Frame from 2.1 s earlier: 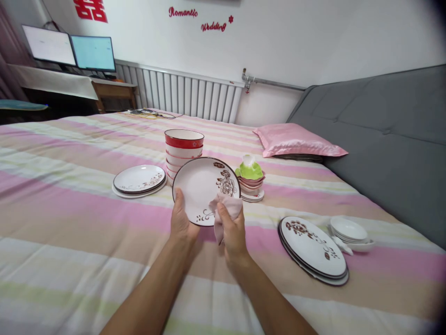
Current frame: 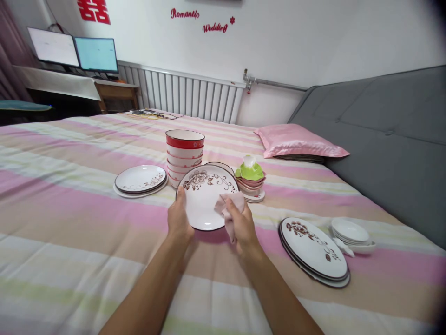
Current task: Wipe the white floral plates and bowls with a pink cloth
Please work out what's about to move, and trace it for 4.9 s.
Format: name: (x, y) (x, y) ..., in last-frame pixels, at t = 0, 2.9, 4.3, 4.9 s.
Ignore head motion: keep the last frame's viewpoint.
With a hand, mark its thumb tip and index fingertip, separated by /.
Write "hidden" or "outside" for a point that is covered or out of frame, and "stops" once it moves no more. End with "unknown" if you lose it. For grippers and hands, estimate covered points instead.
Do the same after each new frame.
white floral plate: (208, 197) (225, 210) (220, 206) (217, 208)
pink cloth: (230, 207) (207, 221) (205, 228) (253, 201)
left hand: (186, 186)/(191, 186) (199, 194)/(212, 200) (193, 191)/(210, 192) (192, 188)/(205, 188)
right hand: (228, 196)/(229, 192) (205, 234)/(197, 209) (209, 239)/(191, 218) (250, 204)/(243, 196)

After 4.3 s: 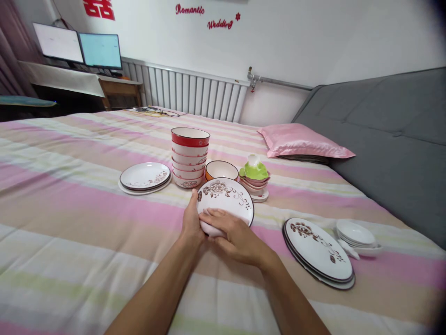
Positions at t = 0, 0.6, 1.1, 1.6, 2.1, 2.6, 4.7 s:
white floral plate: (225, 205) (223, 206) (235, 220) (238, 224) (235, 215) (226, 204) (234, 213)
pink cloth: (211, 226) (260, 200) (266, 191) (256, 193) (261, 189) (261, 196) (269, 210)
left hand: (198, 189)/(215, 191) (197, 186)/(210, 186) (221, 195)/(225, 209) (224, 196)/(232, 207) (209, 187)/(221, 189) (197, 184)/(212, 180) (208, 187)/(220, 189)
right hand: (215, 237)/(197, 216) (257, 203)/(250, 195) (273, 186)/(264, 180) (249, 197)/(249, 182) (256, 189)/(253, 179) (276, 185)/(251, 192) (281, 185)/(260, 177)

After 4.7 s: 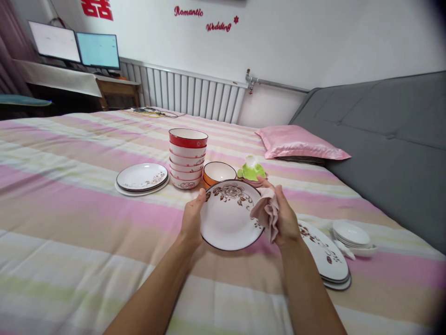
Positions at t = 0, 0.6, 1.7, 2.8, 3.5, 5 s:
white floral plate: (231, 215) (231, 215) (214, 197) (230, 221) (220, 214) (226, 216)
pink cloth: (266, 211) (250, 207) (233, 210) (246, 205) (239, 208) (243, 205)
left hand: (206, 189)/(218, 190) (205, 189)/(217, 190) (181, 186)/(196, 179) (220, 199)/(222, 196) (204, 192)/(205, 192) (217, 202)/(221, 198)
right hand: (278, 186)/(257, 179) (249, 192)/(249, 187) (227, 203)/(232, 201) (241, 211)/(237, 200) (235, 209)/(233, 202) (244, 210)/(235, 198)

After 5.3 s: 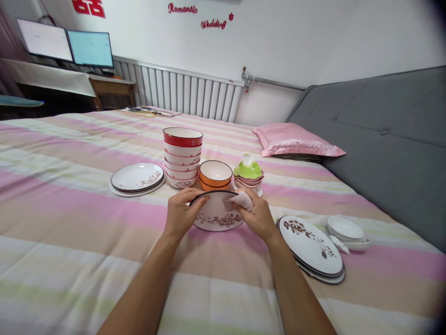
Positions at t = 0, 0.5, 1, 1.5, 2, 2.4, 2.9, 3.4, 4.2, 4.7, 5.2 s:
white floral plate: (217, 210) (213, 208) (211, 206) (210, 205) (210, 205) (210, 202) (182, 160) (108, 165) (128, 178) (132, 181) (133, 180)
pink cloth: (240, 200) (236, 204) (236, 209) (235, 208) (235, 209) (237, 208) (243, 201) (239, 204) (236, 207) stops
left hand: (208, 197)/(209, 195) (202, 194)/(201, 194) (196, 192)/(194, 193) (191, 197)/(185, 206) (194, 211)/(190, 215) (195, 203)/(193, 208) (174, 181)/(173, 184) (127, 187)/(125, 190) (138, 190)/(136, 194) (138, 189)/(139, 194) (132, 189)/(121, 191)
right hand: (236, 206)/(234, 193) (232, 206)/(230, 197) (230, 211)/(228, 203) (230, 212)/(228, 204) (229, 213)/(229, 202) (229, 209)/(229, 200) (240, 193)/(239, 187) (232, 198)/(234, 193) (229, 202)/(230, 198) stops

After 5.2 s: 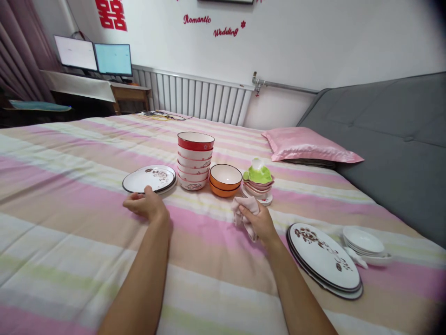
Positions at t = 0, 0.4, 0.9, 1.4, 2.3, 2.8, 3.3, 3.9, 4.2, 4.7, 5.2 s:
pink cloth: (245, 210) (245, 210) (245, 210) (244, 212) (244, 211) (242, 216) (260, 216) (295, 254) (297, 263) (283, 294) (213, 276)
white floral plate: (325, 256) (325, 256) (325, 256) (325, 256) (325, 256) (325, 256) (325, 256) (335, 258) (327, 261) (288, 269) (209, 259)
left hand: (149, 188)/(139, 190) (161, 185)/(133, 190) (170, 185)/(147, 179) (182, 193)/(166, 182) (184, 191)/(169, 182) (183, 183)/(179, 180) (199, 205)/(199, 204) (202, 252)/(201, 233) (197, 272)/(200, 250) (192, 285)/(199, 260) (187, 280)/(183, 247)
right hand: (240, 205)/(240, 201) (240, 206)/(240, 201) (239, 206)/(240, 200) (238, 207)/(239, 202) (238, 207)/(238, 202) (239, 207)/(237, 205) (260, 222)/(261, 209) (292, 254)/(301, 254) (297, 271)/(302, 267) (286, 294)/(281, 275) (212, 278)/(208, 260)

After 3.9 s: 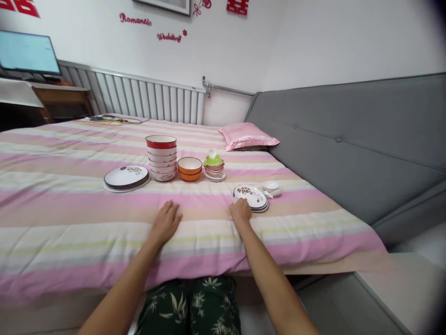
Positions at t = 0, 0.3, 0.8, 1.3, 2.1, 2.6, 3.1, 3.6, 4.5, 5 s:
pink cloth: (235, 202) (235, 205) (227, 218) (188, 219) (198, 180) (178, 201) (178, 207) (176, 202) (190, 198) (184, 204)
white floral plate: (250, 195) (246, 197) (226, 204) (183, 208) (180, 212) (181, 209) (183, 206) (186, 204) stops
left hand: (180, 214)/(178, 206) (178, 222)/(179, 214) (177, 228)/(178, 218) (173, 227)/(166, 212) (157, 211)/(154, 207) (165, 196)/(167, 197) (165, 195)/(169, 199) (163, 194)/(166, 198) (169, 195)/(168, 199) (167, 196)/(167, 199)
right hand: (233, 202)/(238, 201) (235, 208)/(238, 206) (228, 217)/(226, 211) (188, 220)/(184, 213) (192, 177)/(199, 176) (173, 210)/(175, 195) (175, 210)/(175, 198) (174, 216)/(165, 206) (191, 207)/(176, 201) (176, 223)/(164, 218)

